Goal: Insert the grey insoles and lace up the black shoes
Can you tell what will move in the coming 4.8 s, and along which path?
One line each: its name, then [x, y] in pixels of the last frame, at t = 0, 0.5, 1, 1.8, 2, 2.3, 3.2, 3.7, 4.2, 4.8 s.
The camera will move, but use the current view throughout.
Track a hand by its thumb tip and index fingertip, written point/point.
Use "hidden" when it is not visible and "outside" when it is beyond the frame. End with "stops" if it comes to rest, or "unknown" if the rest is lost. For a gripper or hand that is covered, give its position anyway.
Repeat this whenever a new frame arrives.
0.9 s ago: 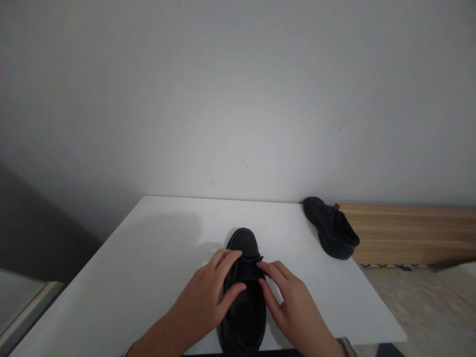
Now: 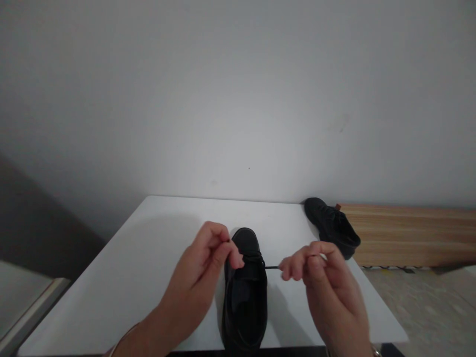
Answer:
black shoelace: [253, 263] [250, 265] [249, 262] [249, 262] [250, 266] [256, 276] [248, 262] [248, 266] stops
left hand: [227, 242]/[231, 249] [235, 273]/[228, 287] [239, 278]/[233, 298] [233, 268]/[230, 288] [237, 271]/[236, 292] [259, 291]/[258, 311] [214, 237]/[214, 217] [225, 267]/[226, 269] [230, 275]/[234, 282] [232, 275]/[239, 281]
right hand: [309, 253]/[303, 260] [269, 277]/[270, 285] [264, 290]/[276, 320] [270, 281]/[277, 306] [270, 276]/[277, 301] [267, 267]/[263, 295] [300, 247]/[294, 253] [272, 277]/[270, 283] [269, 276]/[264, 284] [270, 280]/[258, 277]

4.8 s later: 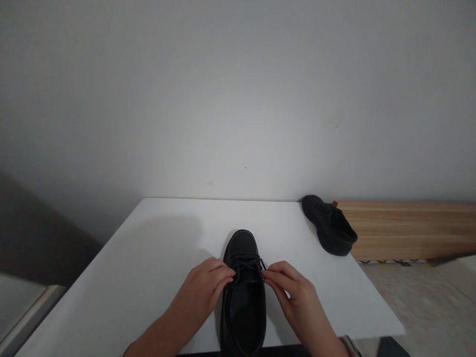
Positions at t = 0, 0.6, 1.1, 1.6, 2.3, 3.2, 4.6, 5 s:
black shoelace: [248, 265] [251, 262] [252, 261] [250, 267] hidden [251, 267] [256, 276] [256, 279]
left hand: [230, 275]/[238, 280] [231, 282]/[243, 284] [240, 261]/[246, 269] [250, 281]/[254, 275] [257, 279]/[254, 290] [250, 271]/[252, 275] [252, 278]/[254, 282] [250, 279]/[247, 286]
right hand: [269, 278]/[256, 275] [266, 286]/[251, 282] [275, 259]/[269, 265] [256, 267]/[251, 267] [241, 282]/[231, 279] [258, 266]/[250, 262] [247, 283]/[248, 269] [264, 281]/[261, 287]

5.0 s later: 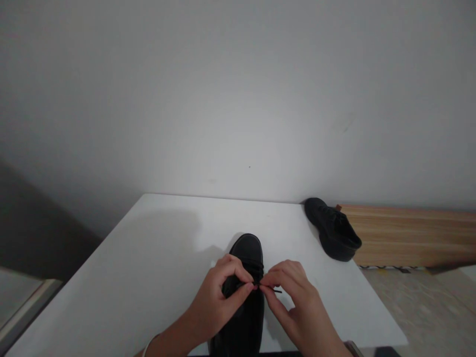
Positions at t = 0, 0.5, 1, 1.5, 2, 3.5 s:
black leather shoe: [240, 298] [242, 298] [242, 298] [242, 297] [243, 297] [304, 242]
black shoelace: [257, 284] [257, 286] [256, 284] [252, 277] [252, 281] [302, 225]
left hand: [250, 283]/[247, 291] [247, 291]/[249, 292] [246, 285]/[253, 300] [247, 277]/[253, 294] [243, 281]/[245, 294] [219, 324]/[230, 289]
right hand: [266, 286]/[263, 292] [268, 292]/[258, 288] [262, 287]/[255, 286] [256, 276]/[249, 276] [265, 280]/[258, 283] [323, 232]/[318, 225]

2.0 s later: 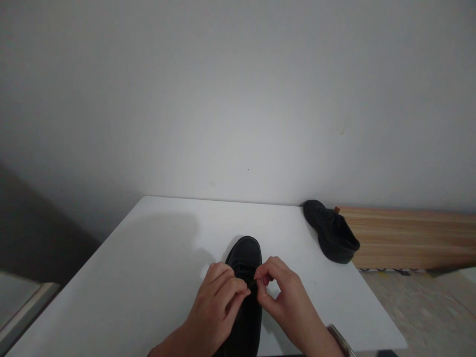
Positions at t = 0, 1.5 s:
black leather shoe: [242, 299] [303, 244]
black shoelace: [251, 284] [301, 227]
left hand: [243, 284]/[244, 297] [218, 328]/[229, 292]
right hand: [264, 283]/[257, 286] [321, 234]/[317, 227]

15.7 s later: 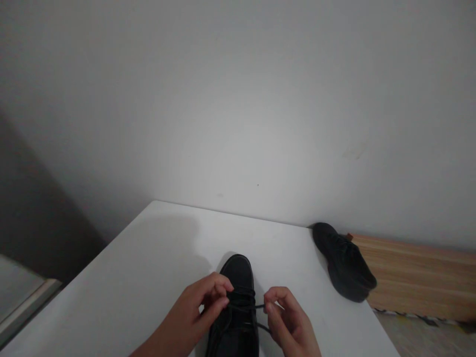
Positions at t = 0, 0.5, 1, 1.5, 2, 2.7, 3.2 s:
left hand: [227, 298]/[232, 296] [227, 346]/[230, 350] [223, 302]/[223, 311] [217, 307]/[223, 310] [221, 309]/[229, 301] [222, 300]/[220, 306] [224, 299]/[221, 304]

